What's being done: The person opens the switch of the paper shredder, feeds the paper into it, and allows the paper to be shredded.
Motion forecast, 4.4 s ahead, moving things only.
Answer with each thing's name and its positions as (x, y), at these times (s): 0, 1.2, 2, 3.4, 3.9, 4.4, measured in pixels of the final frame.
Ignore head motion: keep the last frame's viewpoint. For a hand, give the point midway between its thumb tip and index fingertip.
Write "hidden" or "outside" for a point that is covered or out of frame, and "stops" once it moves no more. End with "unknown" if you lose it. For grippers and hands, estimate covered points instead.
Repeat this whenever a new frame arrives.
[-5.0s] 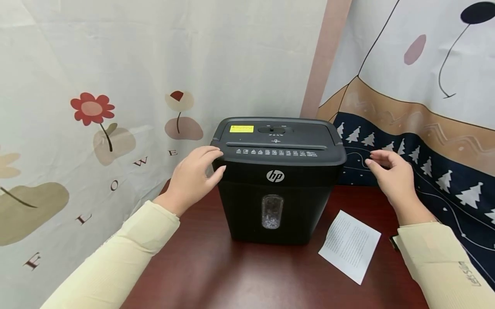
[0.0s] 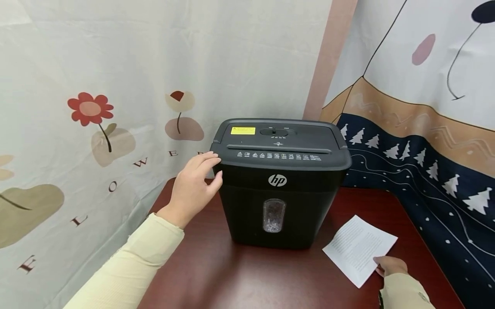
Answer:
printed white paper sheet: (359, 249) (369, 242) (375, 235) hidden hidden (374, 162)
left hand: (212, 166) (212, 167) (213, 167) (221, 169) (230, 167) (244, 162)
right hand: (374, 264) (381, 250) (388, 241) unknown

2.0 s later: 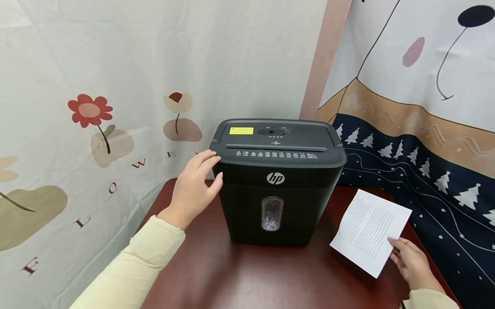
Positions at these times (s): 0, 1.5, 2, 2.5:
printed white paper sheet: (370, 232) hidden hidden (368, 159)
left hand: (212, 166) (221, 167) (230, 166) (243, 160)

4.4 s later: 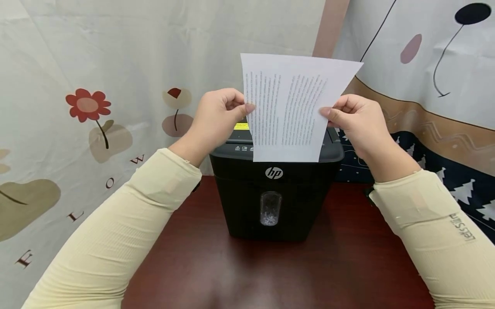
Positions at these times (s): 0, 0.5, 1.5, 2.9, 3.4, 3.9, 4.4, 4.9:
printed white paper sheet: (289, 109) (286, 100) (276, 101) (274, 114) (274, 122) stops
left hand: (245, 111) (242, 101) (236, 99) (236, 111) (236, 112) (234, 115) (233, 120) (232, 121)
right hand: (318, 113) (312, 102) (297, 104) (296, 116) (297, 115) (296, 119) (294, 124) (292, 125)

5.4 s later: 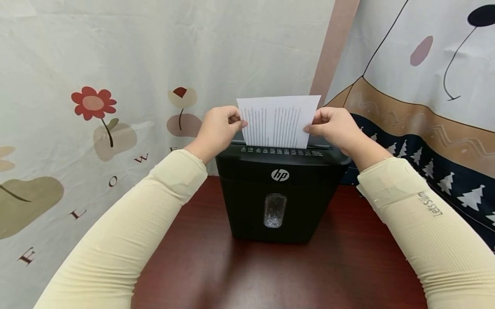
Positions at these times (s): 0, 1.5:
printed white paper sheet: (277, 123) (274, 142)
left hand: (237, 125) (236, 138)
right hand: (298, 128) (297, 139)

